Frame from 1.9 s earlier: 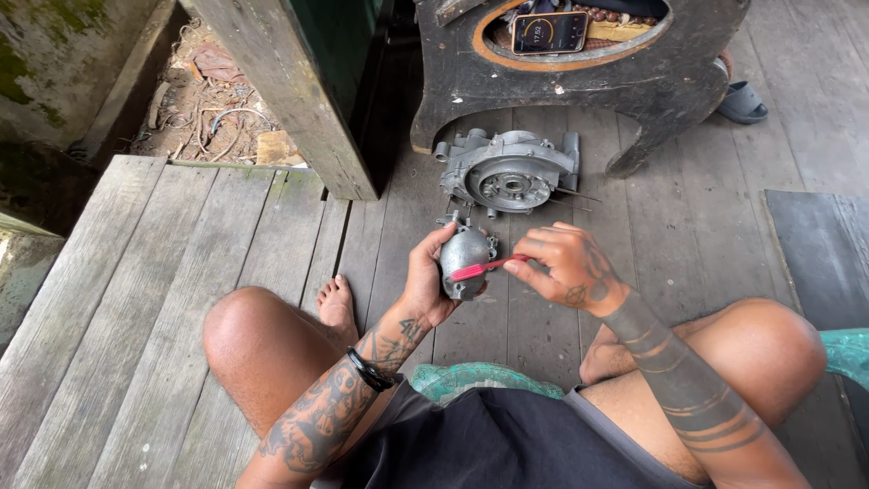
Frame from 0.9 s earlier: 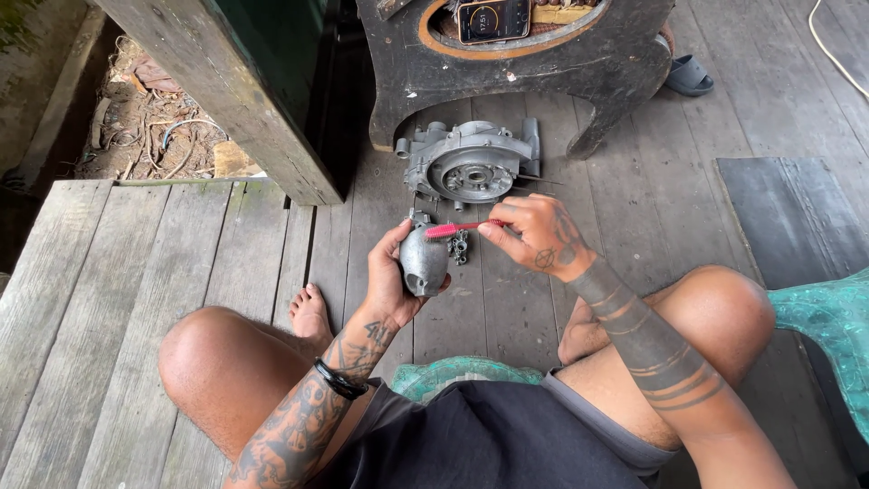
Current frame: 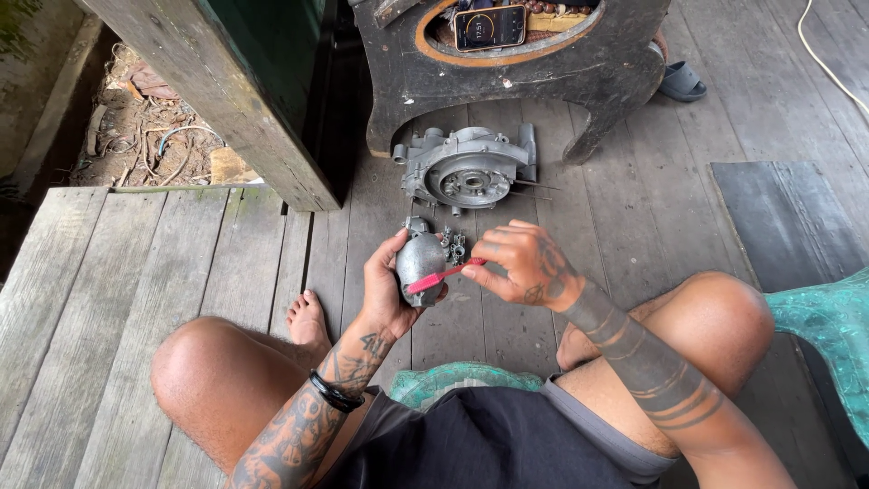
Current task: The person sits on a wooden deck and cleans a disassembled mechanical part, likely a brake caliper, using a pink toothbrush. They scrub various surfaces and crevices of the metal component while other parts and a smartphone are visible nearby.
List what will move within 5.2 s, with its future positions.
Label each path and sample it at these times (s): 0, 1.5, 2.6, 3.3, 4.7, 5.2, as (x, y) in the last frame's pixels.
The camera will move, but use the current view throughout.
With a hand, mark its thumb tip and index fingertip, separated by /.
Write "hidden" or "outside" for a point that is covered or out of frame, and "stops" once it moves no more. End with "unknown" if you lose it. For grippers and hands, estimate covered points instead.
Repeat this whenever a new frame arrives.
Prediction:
pink and red toothbrush: (452, 270) (454, 275) (457, 275) (468, 252) (467, 264) (458, 265)
small domed silver metal housing: (421, 268) (420, 269) (420, 270) (417, 272) (398, 258) (395, 256)
left hand: (406, 225)/(440, 232) (404, 228)/(437, 233) (403, 230)/(438, 234) (401, 231)/(433, 236) (367, 227)/(412, 229) (364, 223)/(407, 225)
right hand: (463, 266)/(482, 269) (464, 270)/(483, 269) (467, 270)/(484, 267) (478, 249)/(495, 250) (476, 261)/(489, 259) (468, 261)/(478, 259)

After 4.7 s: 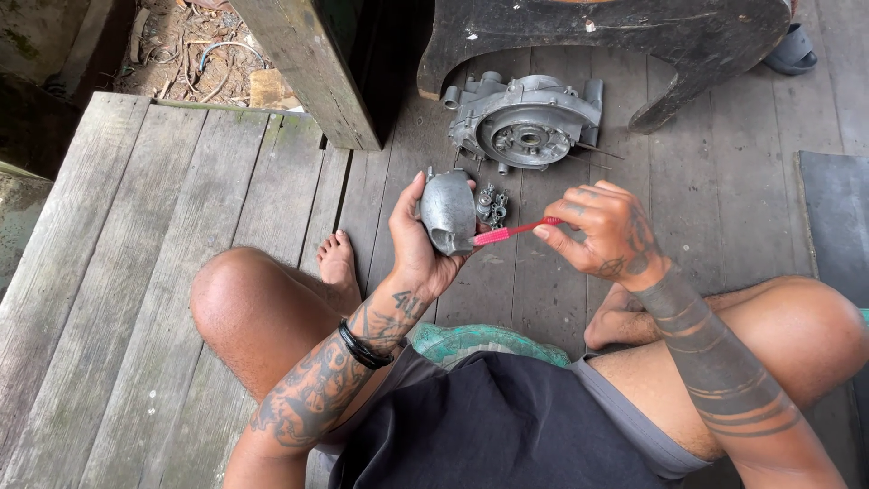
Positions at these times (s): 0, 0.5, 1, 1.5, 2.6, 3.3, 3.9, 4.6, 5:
pink and red toothbrush: (524, 228) (515, 227) (506, 238) (510, 233) (534, 208) (528, 222) (524, 216) (517, 229) (522, 222)
left hand: (421, 172)/(468, 181) (418, 168)/(462, 175) (427, 179)/(467, 187) (428, 177)/(461, 189) (434, 174)/(453, 187) (427, 178)/(447, 193) stops
right hand: (537, 226)/(550, 225) (527, 225)/(537, 223) (519, 237)/(525, 237) (523, 232)/(532, 241) (549, 208)/(567, 208) (543, 221)/(557, 226) (542, 215)/(552, 214) (531, 228)/(540, 233) (535, 225)/(545, 232)

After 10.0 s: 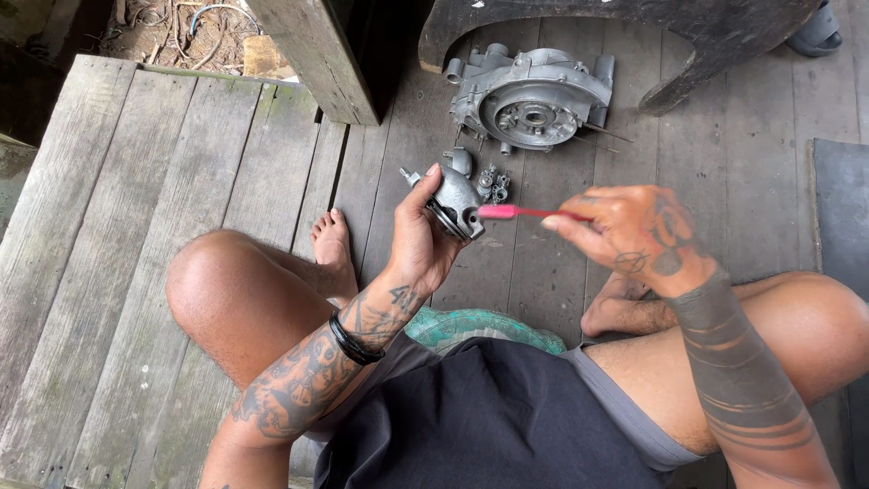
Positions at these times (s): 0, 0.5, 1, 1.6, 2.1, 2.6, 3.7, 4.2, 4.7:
pink and red toothbrush: (538, 213) (573, 204) (558, 211) (530, 223) (531, 211) (525, 231) (526, 215) (531, 216) (508, 224)
right hand: (549, 213)/(561, 223) (587, 203)/(596, 209) (584, 215)/(592, 210) (554, 222)/(563, 213) (562, 216)/(563, 209) (549, 243)/(541, 245) (564, 215)/(558, 209) (568, 219)/(568, 217) (539, 237)/(530, 240)

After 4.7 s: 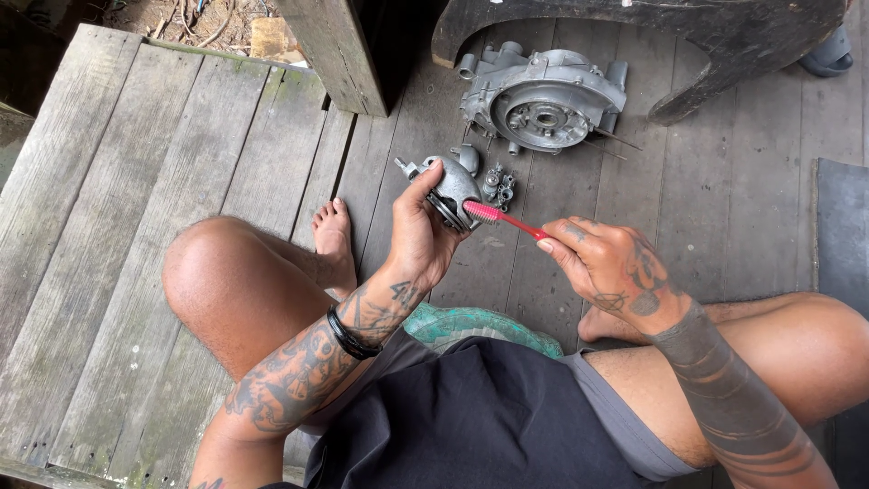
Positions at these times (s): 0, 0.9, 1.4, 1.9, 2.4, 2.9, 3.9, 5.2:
pink and red toothbrush: (519, 224) (529, 225) (527, 223) (559, 225) (545, 214) (570, 193) (542, 218) (558, 202)
left hand: (438, 160)/(450, 177) (449, 166)/(460, 187) (446, 163)/(457, 182) (435, 162)/(446, 168) (443, 164)/(463, 161) (438, 162)/(455, 162) (446, 167)/(458, 170) (449, 165)/(467, 163)
right hand: (549, 239)/(540, 241) (565, 231)/(558, 227) (562, 231)/(555, 223) (582, 239)/(583, 229) (574, 219)/(577, 210) (595, 195)/(605, 188) (568, 213)/(573, 201) (587, 194)/(593, 191)

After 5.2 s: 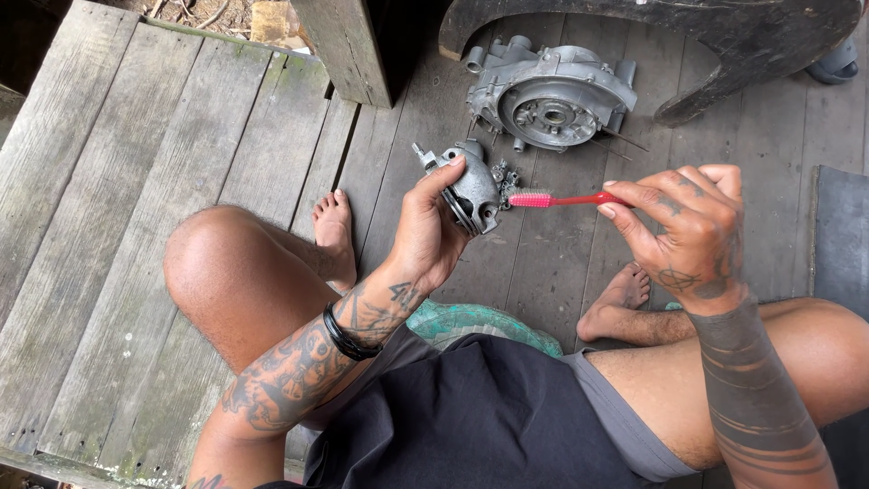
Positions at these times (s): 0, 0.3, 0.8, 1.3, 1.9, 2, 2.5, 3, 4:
pink and red toothbrush: (572, 201) (566, 204) (563, 209) (561, 210) (554, 219) (562, 212) (560, 209) (568, 214) (570, 209)
left hand: (462, 160)/(480, 159) (462, 160)/(475, 165) (462, 160)/(474, 163) (463, 162)/(473, 165) (472, 167)/(477, 177) (473, 167)/(475, 179) (471, 168)/(475, 180) (462, 163)/(477, 165) (463, 162)/(475, 171)
right hand: (601, 194)/(608, 191) (595, 201)/(601, 194) (592, 204)/(599, 197) (590, 206)/(597, 199) (584, 214)/(589, 205) (590, 207)/(597, 199) (587, 208)/(594, 199) (599, 215)/(603, 211) (600, 203)/(607, 195)

